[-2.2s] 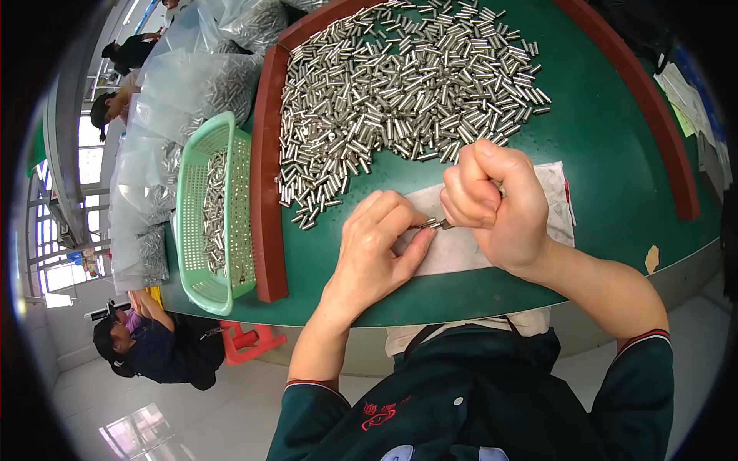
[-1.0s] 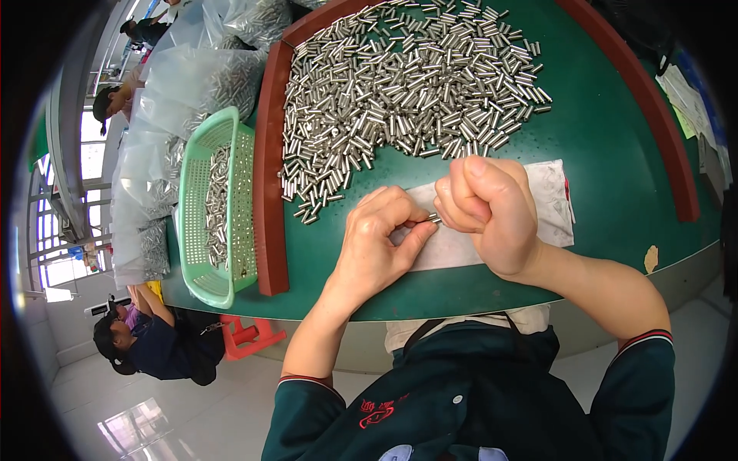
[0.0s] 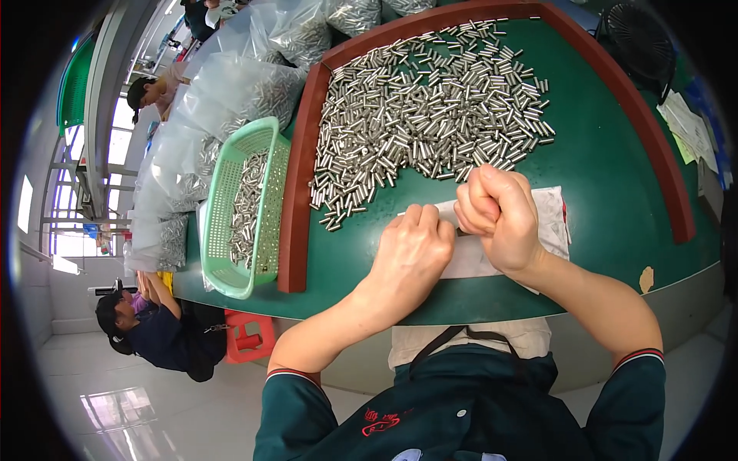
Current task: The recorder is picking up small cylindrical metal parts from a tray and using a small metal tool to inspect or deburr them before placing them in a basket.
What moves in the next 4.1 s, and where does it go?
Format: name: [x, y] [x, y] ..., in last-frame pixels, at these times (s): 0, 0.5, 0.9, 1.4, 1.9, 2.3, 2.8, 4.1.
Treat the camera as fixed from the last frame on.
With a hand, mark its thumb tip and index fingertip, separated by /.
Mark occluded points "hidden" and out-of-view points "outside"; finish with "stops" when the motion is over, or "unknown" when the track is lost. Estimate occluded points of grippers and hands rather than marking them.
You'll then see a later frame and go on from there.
flat metal deburring tool: [460, 232] [459, 225] [456, 225] [456, 224] [456, 223] [455, 223] [454, 224] [478, 203]
pair of small steel pins: [416, 205] [388, 177] [391, 178] hidden hidden hidden hidden hidden
small steel pin: hidden hidden hidden hidden [442, 227] [451, 233] [450, 233] [416, 190]
left hand: [432, 240]/[431, 238] [380, 178]/[395, 178] [377, 176]/[398, 176] [383, 188]/[382, 178] [427, 228]/[424, 225] [439, 239]/[435, 237] [440, 241]/[433, 238] [406, 187]/[416, 189]

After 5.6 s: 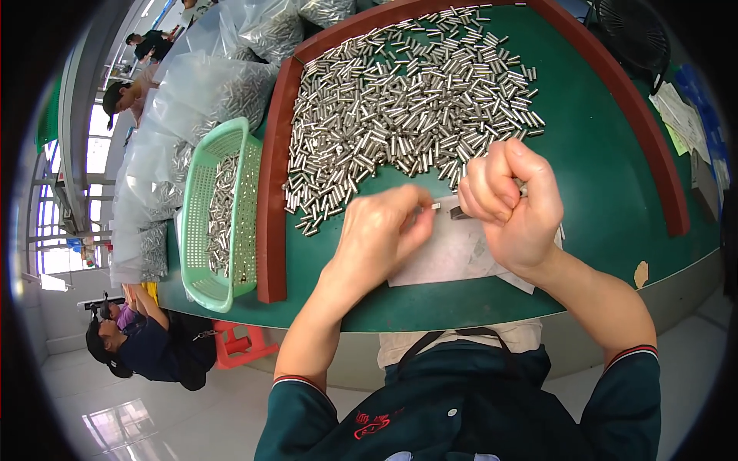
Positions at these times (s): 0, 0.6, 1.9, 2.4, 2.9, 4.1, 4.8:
flat metal deburring tool: [457, 213] [446, 223] [456, 205] hidden hidden [444, 220] [444, 222]
small steel pin: [435, 206] [436, 226] [408, 205] [388, 191] hidden hidden hidden
left hand: [422, 210]/[420, 205] [420, 235]/[418, 231] [401, 207]/[404, 205] [378, 182]/[397, 182] [394, 180]/[396, 167] [429, 233]/[418, 230] [431, 232]/[421, 230]
right hand: [506, 141]/[511, 199] [484, 151]/[494, 209] [515, 132]/[519, 191] unknown

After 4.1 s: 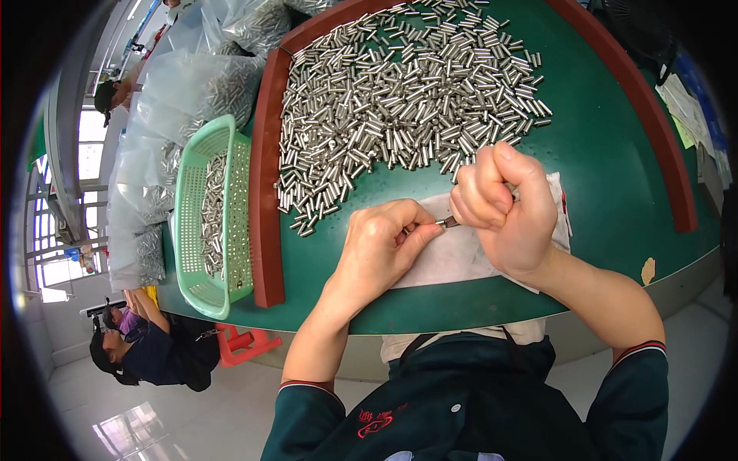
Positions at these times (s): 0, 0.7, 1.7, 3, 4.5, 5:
flat metal deburring tool: [451, 221] [451, 224] [461, 216] hidden [469, 208] [464, 213]
small steel pin: hidden hidden hidden [439, 226] [400, 206] hidden
left hand: [432, 230]/[421, 227] [434, 229]/[424, 227] [371, 170]/[366, 163] [427, 235]/[419, 234] [397, 211]/[397, 209] [346, 170]/[359, 181]
right hand: [497, 142]/[508, 203] [489, 151]/[499, 209] [512, 134]/[520, 194] unknown

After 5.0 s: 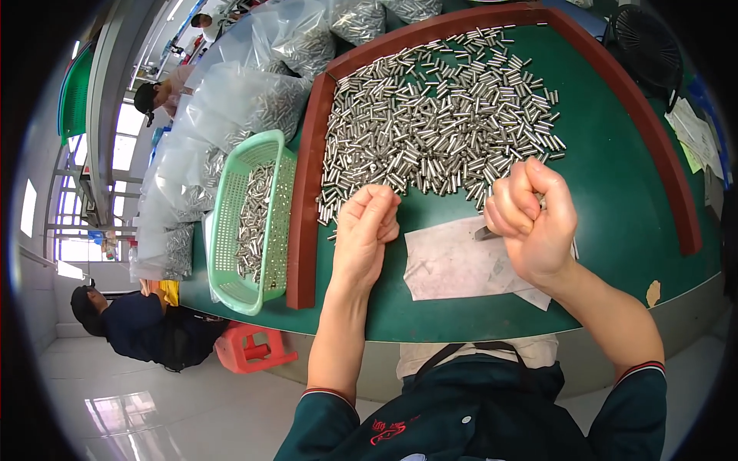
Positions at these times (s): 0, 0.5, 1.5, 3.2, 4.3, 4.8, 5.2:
flat metal deburring tool: [482, 233] [481, 238] [474, 243] [485, 233] [484, 236] [479, 241] [474, 248]
left hand: [384, 192]/[394, 202] [411, 198]/[407, 189] [450, 254]/[443, 252] [348, 184]/[371, 214] [399, 205]/[384, 206] [445, 259]/[442, 256] [445, 259]/[441, 258]
right hand: [528, 162]/[535, 213] [523, 166]/[531, 215] [508, 174]/[518, 226] [527, 159]/[535, 205] [521, 162]/[532, 204] [517, 167]/[526, 221] [502, 178]/[516, 229]

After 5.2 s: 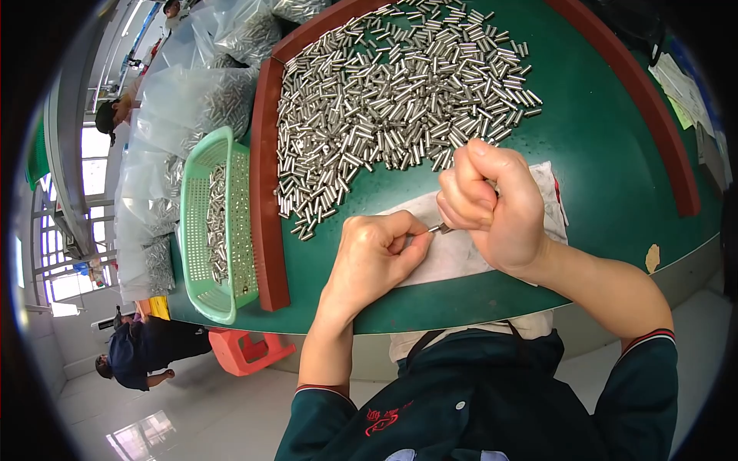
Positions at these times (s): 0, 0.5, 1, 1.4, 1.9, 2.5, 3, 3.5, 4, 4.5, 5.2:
flat metal deburring tool: [445, 227] [444, 225] [453, 216] [459, 209] [457, 208] [456, 211] [455, 212] [458, 211] [443, 217] [447, 208] [452, 195]
small steel pin: [434, 228] [434, 228] [432, 231] [430, 228] [393, 209] [372, 192] hidden hidden hidden hidden hidden
small steel pin: hidden hidden hidden hidden hidden hidden hidden [399, 194] [432, 218] stops
left hand: [418, 238]/[414, 237] [418, 239]/[412, 238] [420, 238]/[413, 242] [419, 236]/[413, 237] [380, 215]/[383, 210] [346, 187]/[377, 187] [343, 179]/[340, 181] [387, 203]/[381, 199] [417, 228]/[411, 224] stops
right hand: [470, 141]/[493, 200] [470, 142]/[493, 201] [448, 159]/[473, 217] [481, 136]/[501, 184] [501, 116]/[518, 176] [500, 115]/[517, 177] [499, 113]/[518, 174] [499, 121]/[516, 177] [475, 134]/[494, 196] unknown

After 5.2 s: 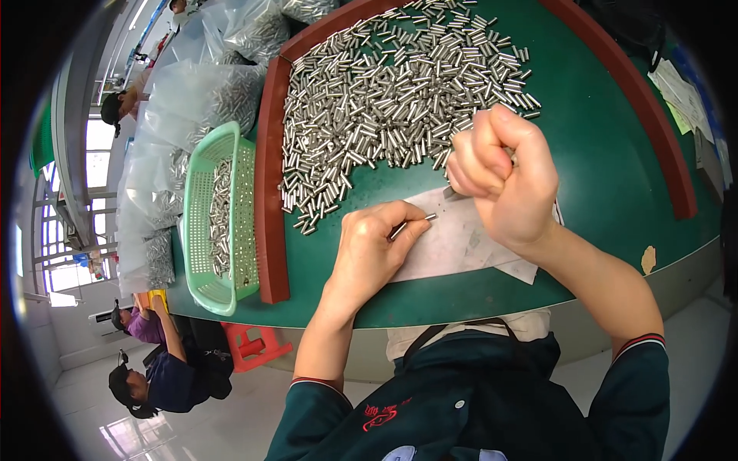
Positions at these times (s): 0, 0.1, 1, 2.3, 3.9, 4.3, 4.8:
flat metal deburring tool: [451, 192] [456, 193] [450, 207] [440, 212] [436, 219] stops
small steel pin: hidden hidden hidden [426, 218] [380, 201] [377, 190] [387, 188]
left hand: [420, 226]/[413, 218] [420, 226]/[415, 217] [353, 178]/[375, 192] [414, 226]/[408, 222] [364, 199]/[370, 201] [364, 189]/[382, 181] [371, 188]/[391, 180]
right hand: [490, 109]/[504, 171] [498, 108]/[510, 171] [492, 125]/[507, 184] [475, 135]/[493, 191] [460, 147]/[478, 199] [461, 142]/[480, 194] [464, 140]/[484, 195]

